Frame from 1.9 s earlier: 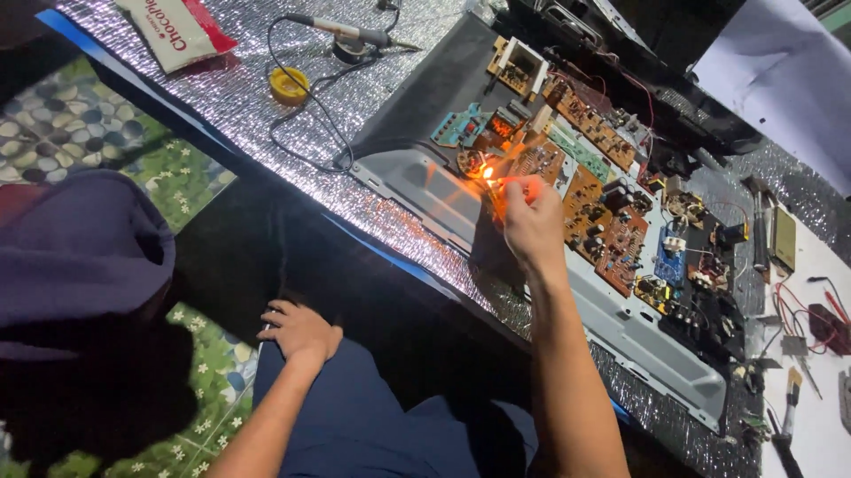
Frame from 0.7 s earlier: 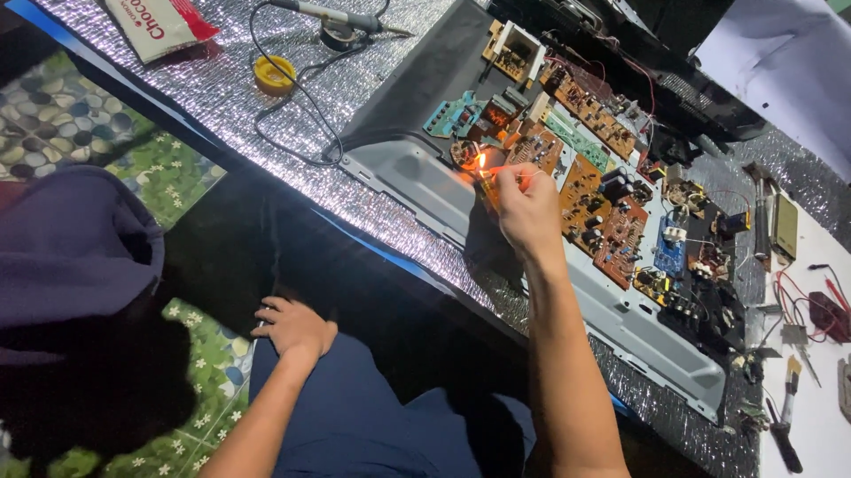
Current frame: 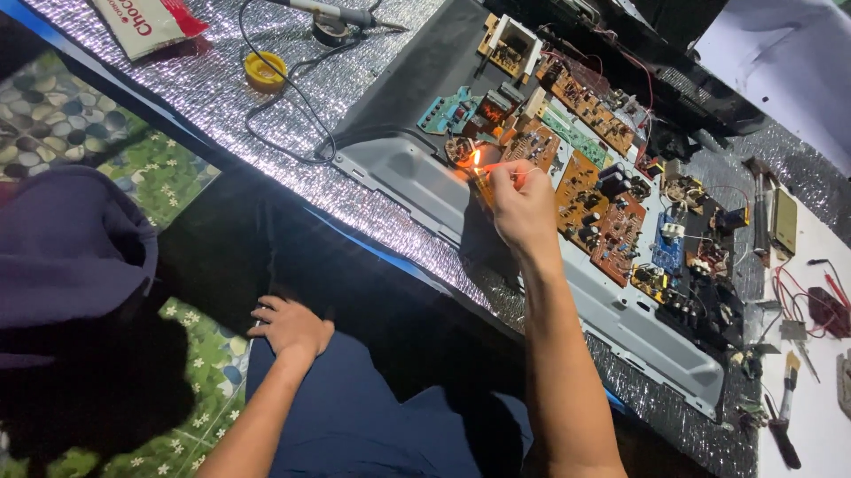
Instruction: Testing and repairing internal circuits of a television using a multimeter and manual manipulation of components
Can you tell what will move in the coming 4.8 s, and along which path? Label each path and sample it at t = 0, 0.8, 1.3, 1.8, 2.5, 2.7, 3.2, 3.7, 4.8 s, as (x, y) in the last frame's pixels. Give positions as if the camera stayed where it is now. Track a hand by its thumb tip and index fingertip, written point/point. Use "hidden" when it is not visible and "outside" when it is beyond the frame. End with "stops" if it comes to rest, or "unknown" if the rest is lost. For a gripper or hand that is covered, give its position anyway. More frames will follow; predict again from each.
yellow lighter: (485, 187) (486, 185) (485, 187) (487, 187) (461, 233) (459, 246) stops
thin white wire: hidden hidden hidden hidden (546, 184) (546, 184) (544, 197) (507, 193) (490, 146)
left hand: (314, 318)/(280, 300) (300, 312)/(282, 301) (318, 318)/(283, 303) (319, 318)/(282, 299) (321, 319)/(277, 301) (320, 320)/(276, 301) (320, 314)/(310, 288) (430, 205)/(432, 155) (456, 200)/(459, 138)
right hand: (498, 175)/(489, 181) (497, 173)/(487, 180) (497, 174)/(486, 180) (497, 177)/(487, 183) (456, 229)/(460, 215) (448, 238)/(458, 219) (548, 193)/(561, 188) (531, 177)/(526, 160) (502, 150)/(504, 138)

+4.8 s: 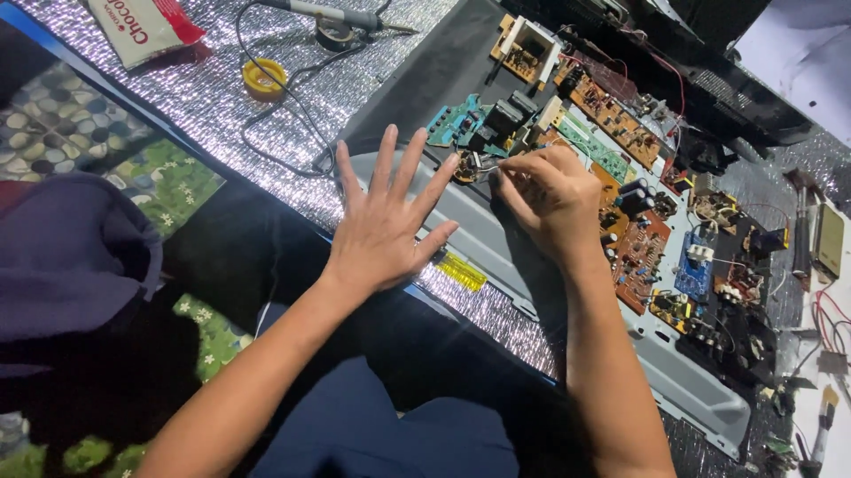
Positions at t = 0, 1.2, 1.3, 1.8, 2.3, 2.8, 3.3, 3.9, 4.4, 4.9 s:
thin white wire: (489, 169) (484, 173) (484, 174) (484, 168) (481, 170) (481, 170) (480, 170) (481, 170) (486, 175) (505, 189)
right hand: (503, 172)/(505, 161) (495, 182)/(494, 169) (495, 183)/(494, 168) (493, 190)/(489, 167) (492, 190)/(487, 169) (491, 190)/(485, 170) (491, 193)/(485, 170) (490, 192)/(487, 170) (489, 186)/(491, 164) (531, 142)/(549, 100)

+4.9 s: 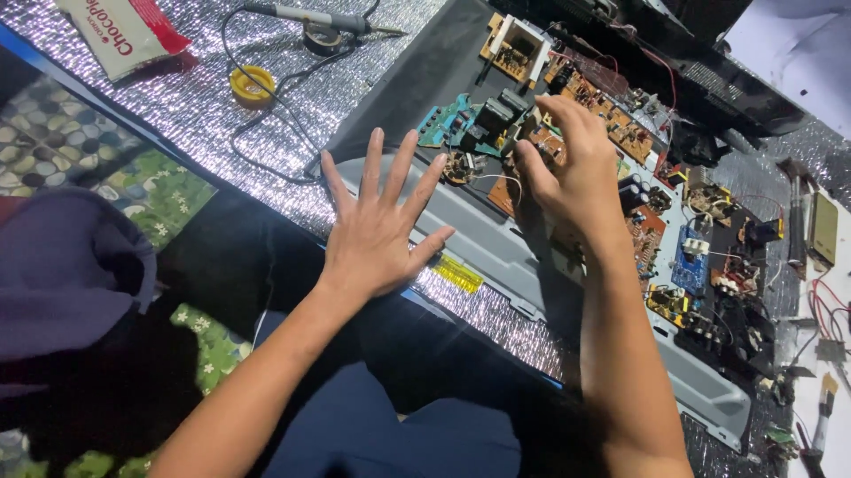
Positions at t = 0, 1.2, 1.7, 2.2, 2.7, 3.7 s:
left hand: (450, 231)/(443, 159) (449, 231)/(443, 158) (451, 230)/(439, 154) (449, 229)/(427, 147) (452, 232)/(419, 148) (329, 363)/(296, 300)
right hand: (521, 140)/(538, 98) (496, 152)/(487, 120) (464, 178)/(457, 147) (462, 177)/(460, 147) (488, 179)/(486, 139) unknown

